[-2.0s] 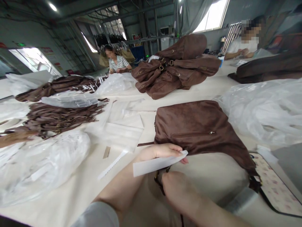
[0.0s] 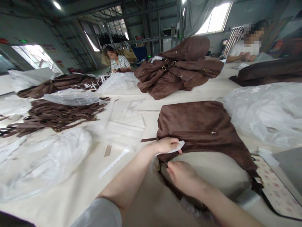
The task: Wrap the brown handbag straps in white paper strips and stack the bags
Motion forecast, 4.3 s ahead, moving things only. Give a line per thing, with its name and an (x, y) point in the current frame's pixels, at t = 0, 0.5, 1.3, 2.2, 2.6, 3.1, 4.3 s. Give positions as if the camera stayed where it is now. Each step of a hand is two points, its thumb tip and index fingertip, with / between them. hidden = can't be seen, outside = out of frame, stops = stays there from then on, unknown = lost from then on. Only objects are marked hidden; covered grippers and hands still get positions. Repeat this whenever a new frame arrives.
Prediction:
brown handbag: (197, 127) (197, 128) (197, 128) (197, 127) (196, 129) (196, 130) (207, 130)
white paper strip: (174, 149) (151, 157) (168, 148) (173, 149) (172, 149) (145, 155) (125, 224)
left hand: (183, 145)/(181, 153) (173, 139)/(168, 141) (169, 160)/(165, 151) (178, 160)/(168, 150) (178, 161)/(167, 151) (162, 139)/(155, 137) (149, 178)/(146, 186)
right hand: (170, 168)/(171, 173) (173, 166)/(174, 170) (175, 169)/(175, 173) (169, 172)/(169, 175) (166, 177)/(169, 182) (175, 173)/(177, 181) (171, 163)/(169, 159)

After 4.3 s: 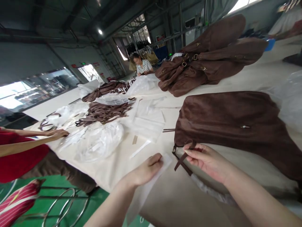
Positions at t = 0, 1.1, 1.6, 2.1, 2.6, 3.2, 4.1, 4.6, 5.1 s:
brown handbag: (229, 121) (233, 122) (234, 122) (237, 121) (232, 121) stops
white paper strip: (147, 188) (158, 183) (158, 180) (163, 178) (160, 179) (160, 172) (164, 169) (164, 168) (161, 171)
left hand: (166, 160)/(163, 167) (170, 173)/(163, 176) (174, 165)/(168, 170) (177, 167)/(164, 174) (173, 165)/(161, 173) (173, 157)/(163, 167) (182, 154)/(176, 161) (182, 151)/(179, 156) (182, 146)/(180, 151)
right hand: (186, 151)/(185, 148) (184, 147)/(184, 147) (182, 152)/(180, 152) (186, 145)/(181, 151) (179, 155)/(180, 155) (183, 161)/(174, 149) (188, 154)/(183, 145) (190, 153)/(184, 143) (190, 153)/(185, 146)

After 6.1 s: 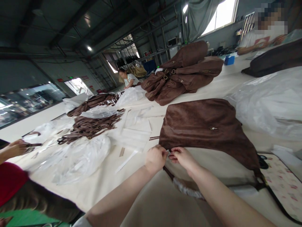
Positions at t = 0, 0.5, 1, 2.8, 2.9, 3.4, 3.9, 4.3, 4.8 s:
brown handbag: (202, 124) (199, 124) (199, 125) hidden hidden hidden (193, 125) (190, 122) (190, 122)
white paper strip: (168, 154) (166, 152) hidden hidden hidden hidden (147, 185) (145, 183) (148, 183)
piece of clear tape: hidden hidden hidden hidden outside outside (203, 150) (164, 152) (164, 155)
left hand: (166, 153)/(166, 155) (164, 152)/(165, 155) (165, 160)/(169, 156) unknown
right hand: (172, 152)/(170, 151) (167, 153)/(168, 157) (169, 150)/(170, 156) outside outside unknown

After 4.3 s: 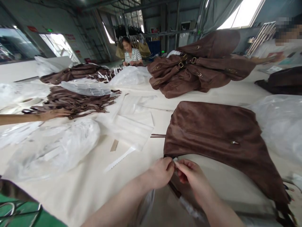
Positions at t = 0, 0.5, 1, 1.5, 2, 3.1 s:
brown handbag: (218, 132) (227, 135) (262, 152) (273, 165) (278, 167) (275, 168)
white paper strip: (149, 201) (154, 201) (139, 223) (171, 178) (170, 179) (156, 225)
left hand: (172, 164)/(171, 171) (174, 157)/(173, 168) (171, 176)/(177, 188) (166, 186)/(166, 183) (166, 193)/(169, 186) (175, 191)/(171, 200)
right hand: (175, 162)/(178, 170) (175, 165)/(173, 170) (171, 178)/(172, 184) (175, 176)/(178, 190) (172, 180)/(178, 190) (170, 172)/(172, 190)

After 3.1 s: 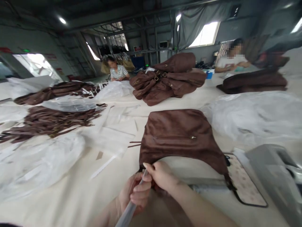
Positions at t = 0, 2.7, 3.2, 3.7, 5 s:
brown handbag: (177, 134) (154, 127) (151, 120) (151, 120) (153, 136)
left hand: (148, 175)/(144, 182) (161, 134)/(154, 121) (163, 137)/(156, 122) (164, 137)/(157, 122) (126, 137)/(126, 143)
right hand: (145, 163)/(149, 178) (182, 164)/(182, 163) unknown

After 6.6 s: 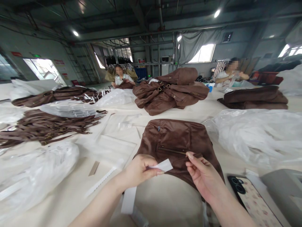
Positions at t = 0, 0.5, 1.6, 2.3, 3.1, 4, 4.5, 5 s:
white paper strip: (132, 188) (163, 175) (153, 205) (156, 201) (158, 199) (162, 180) (165, 175) (175, 170)
left hand: (164, 171)/(158, 178) (171, 177)/(161, 185) (175, 176)/(163, 186) (180, 169)/(171, 181) (176, 169)/(169, 179) (185, 159)/(178, 168) (186, 157)/(181, 165) (187, 155)/(184, 160)
right hand: (189, 155)/(190, 155) (175, 167)/(173, 169) (195, 163)/(192, 161) (194, 162)/(187, 153) (190, 161)/(184, 157) (191, 160)/(186, 153) (193, 161)/(186, 155) (191, 157)/(188, 156)

